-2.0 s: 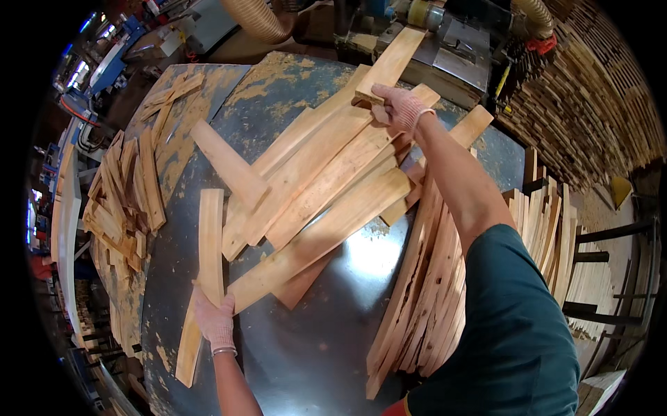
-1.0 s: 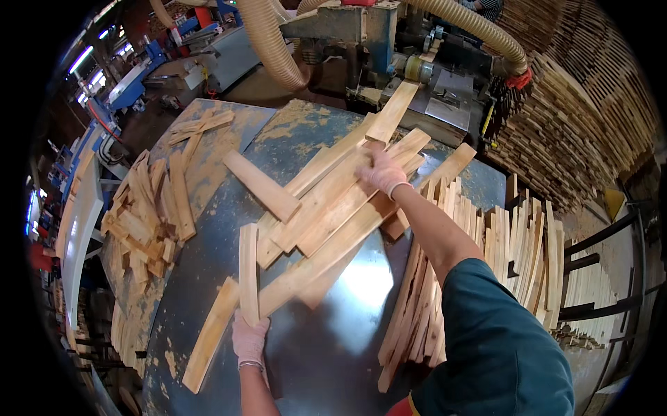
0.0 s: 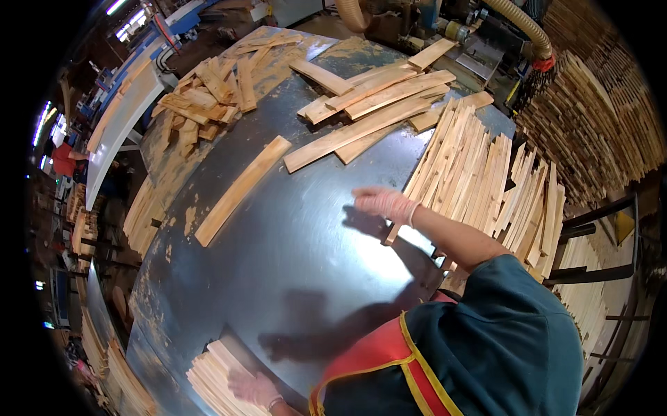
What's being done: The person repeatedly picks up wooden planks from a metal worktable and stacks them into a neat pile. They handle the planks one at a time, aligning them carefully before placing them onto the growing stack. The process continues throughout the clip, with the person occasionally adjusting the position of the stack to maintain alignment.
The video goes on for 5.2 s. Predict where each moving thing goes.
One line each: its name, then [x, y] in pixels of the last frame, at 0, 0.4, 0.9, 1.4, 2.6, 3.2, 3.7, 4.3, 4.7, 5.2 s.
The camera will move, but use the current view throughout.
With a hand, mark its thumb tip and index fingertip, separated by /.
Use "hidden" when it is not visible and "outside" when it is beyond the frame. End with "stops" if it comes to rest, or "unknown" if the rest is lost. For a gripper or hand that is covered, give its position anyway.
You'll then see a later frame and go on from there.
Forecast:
long wooden plank: [354, 132] [354, 132] [349, 162] [249, 342] hidden hidden hidden hidden hidden hidden
smooth tan plank: hidden [441, 40] [441, 40] [441, 40] [411, 55] [263, 227] [274, 323] [383, 171] [528, 134] [516, 178]
left hand: [257, 375]/[231, 374] [346, 181]/[328, 145] [332, 203]/[321, 181] [289, 380]/[274, 378] [312, 318]/[290, 313] [331, 272]/[332, 259] [330, 297]/[331, 283] [373, 262]/[369, 254] [443, 226]/[438, 195] [380, 212]/[361, 199]
right hand: [353, 205]/[351, 197] [393, 129]/[391, 132] [387, 158]/[382, 157] [328, 256]/[321, 248] [397, 84]/[399, 88] [353, 314]/[350, 297] [358, 334]/[350, 327] [397, 281]/[384, 265] [493, 180]/[498, 174] [511, 183]/[505, 186]

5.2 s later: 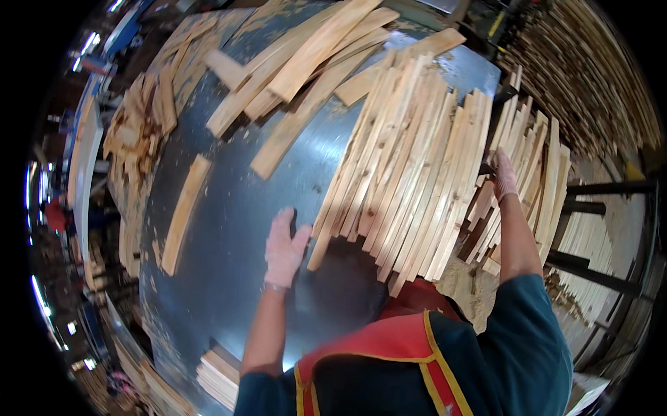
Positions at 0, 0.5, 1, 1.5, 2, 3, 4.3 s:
reddish grained plank: [297, 120] [316, 98] [274, 258] [249, 342] [228, 308] [366, 94] hidden
light brown plank: [401, 60] [401, 60] [401, 60] [401, 60] [401, 60] [401, 60] [236, 352]
left hand: [307, 227]/[288, 210] [292, 158]/[271, 138] [264, 306]/[284, 284] [269, 352]/[264, 340] [255, 328]/[245, 312] [354, 94]/[362, 76] [290, 385]/[275, 382]
right hand: [498, 150]/[492, 152] [513, 145]/[519, 136] [342, 218]/[337, 213] [269, 351]/[269, 348] [290, 344]/[284, 323] [346, 159]/[343, 145] [318, 234]/[314, 210]

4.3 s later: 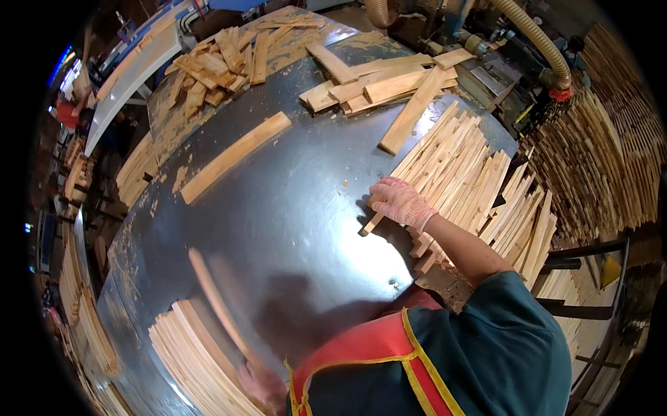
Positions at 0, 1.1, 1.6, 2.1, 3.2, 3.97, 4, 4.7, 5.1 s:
wide wooden plank: [399, 85] [399, 85] [399, 85] [399, 85] [399, 85] [399, 85] [399, 85] [399, 85] [367, 113]
wooden plank: [414, 109] [388, 132] [406, 154] [396, 163] hidden hidden hidden hidden hidden
yellowish wooden plank: [452, 58] [452, 58] [413, 74] [414, 87] [255, 277] hidden hidden hidden hidden
tan wooden plank: hidden hidden hidden hidden hidden [414, 67] [414, 67] [374, 118] [335, 158]
pinkish wooden plank: [332, 63] [332, 63] [332, 63] [332, 63] [332, 63] [332, 63] [332, 63] [332, 63] [314, 94]
pale yellow plank: [386, 64] [386, 64] [386, 64] [386, 64] [386, 64] [386, 64] [386, 64] [386, 64] [346, 76]
orange-streaked plank: [365, 83] [365, 83] [365, 83] [365, 83] [365, 83] [365, 83] [365, 83] [365, 83] [346, 107]
pale plank with small knots: [318, 97] [318, 97] [318, 97] [318, 97] [318, 97] [318, 97] [318, 97] [314, 106] [318, 155]
left hand: [266, 370]/[250, 362] [347, 184]/[343, 168] [388, 198]/[375, 183] [379, 184]/[373, 177] [227, 406]/[219, 410] [239, 369]/[218, 370] [238, 372]/[215, 374] [324, 85]/[313, 86] [314, 131]/[313, 138]
right hand: [376, 206]/[375, 189] [376, 144]/[382, 138] [410, 74]/[409, 79] [416, 110]/[413, 112] [308, 263]/[303, 249] [375, 148]/[376, 148] [382, 138]/[382, 138] [396, 92]/[395, 97] [356, 128]/[356, 132]

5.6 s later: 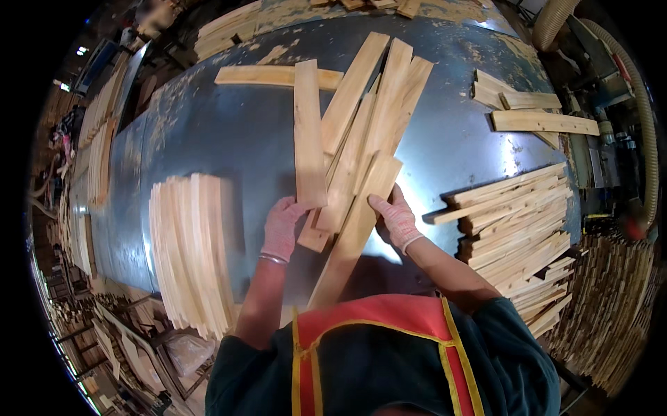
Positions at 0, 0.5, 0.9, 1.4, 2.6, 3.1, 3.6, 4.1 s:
wide wooden plank: [401, 109] [398, 110] [398, 110] [398, 110] [395, 140] [391, 209] [400, 206] [427, 177]
tan wooden plank: [354, 234] [353, 218] [378, 129] [399, 153] [247, 195] stops
pinkish wooden plank: [310, 133] [283, 174] [302, 205] [222, 243] hidden hidden hidden hidden
orange-streaked plank: [349, 166] [343, 164] [343, 164] [343, 164] [323, 164] [341, 170] [408, 168] [400, 186]
pale plank with small knots: [323, 208] [351, 137] stops
left hand: [300, 205]/[300, 198] [279, 251]/[274, 251] [311, 242]/[302, 236] [243, 275]/[219, 257] [318, 206]/[320, 187] [333, 215]/[333, 199] [375, 219]/[371, 200] [371, 249]/[367, 215]
right hand: [369, 198]/[377, 182] [361, 205]/[368, 192] [333, 171]/[348, 160] [406, 193]/[405, 164] [368, 169]/[388, 140] [389, 220]/[387, 201] [411, 252]/[397, 243] [398, 257]/[396, 243]

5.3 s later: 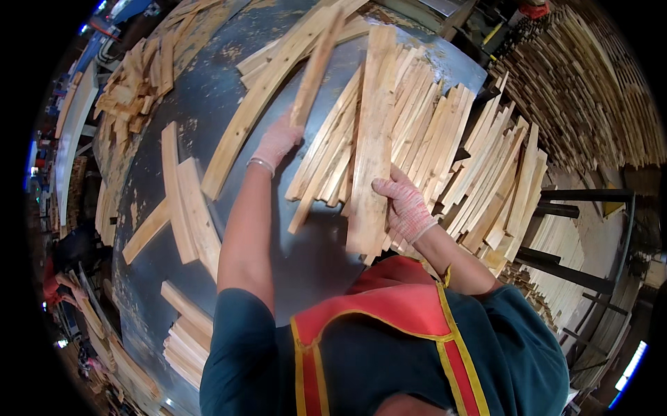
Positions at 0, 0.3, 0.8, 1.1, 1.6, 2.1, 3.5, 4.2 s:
wide wooden plank: [373, 140] [397, 111] [378, 113] [364, 111] hidden hidden hidden hidden
orange-streaked plank: [316, 68] [347, 78] [321, 75] [321, 105] hidden hidden hidden hidden
long knotty plank: [255, 99] [255, 99] [255, 99] [255, 99] [258, 205] [228, 255] [304, 103] hidden
long plank with dark knots: hidden hidden [255, 55] [255, 55] [255, 55] [255, 55] [255, 55] [188, 273]
left hand: [301, 129]/[294, 110] [343, 121]/[321, 110] [301, 128]/[294, 124] [268, 134]/[241, 114] [252, 248]/[265, 241] [253, 320]/[254, 306] [267, 172]/[263, 162] [258, 320]/[294, 311]
right hand: [375, 185]/[369, 161] [393, 155]/[390, 135] [371, 132]/[372, 112] [361, 140]/[358, 120] [296, 206]/[295, 195] [240, 270]/[232, 253] [352, 134]/[348, 122] [222, 194]/[215, 183]

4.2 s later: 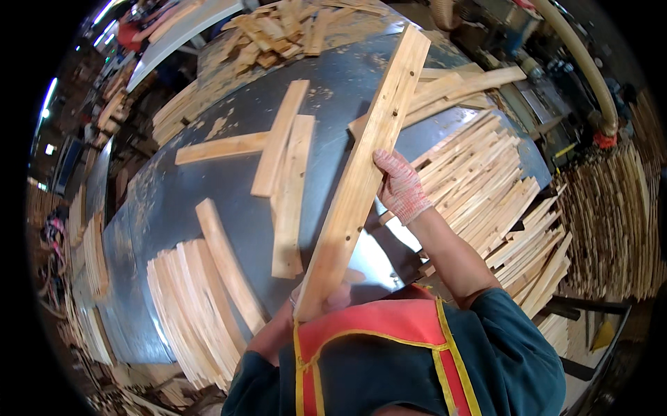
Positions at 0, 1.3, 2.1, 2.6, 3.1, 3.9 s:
tan wooden plank: [229, 265] [229, 265] [228, 250] [229, 239] [230, 249] [230, 249]
long plank with dark knots: [365, 172] [171, 348] stops
pinkish tan plank: hidden [213, 286] [220, 277] [240, 294] [183, 303] [436, 148]
left hand: [325, 270]/[356, 280] [228, 316]/[215, 310] [254, 317]/[236, 302] [261, 323]/[235, 314] [222, 349]/[216, 330] [431, 147]/[424, 134]
right hand: [377, 150]/[366, 141] [320, 238]/[325, 221] [238, 282]/[241, 286] [235, 276]/[235, 278] [230, 309]/[236, 310] [445, 238]/[435, 222]

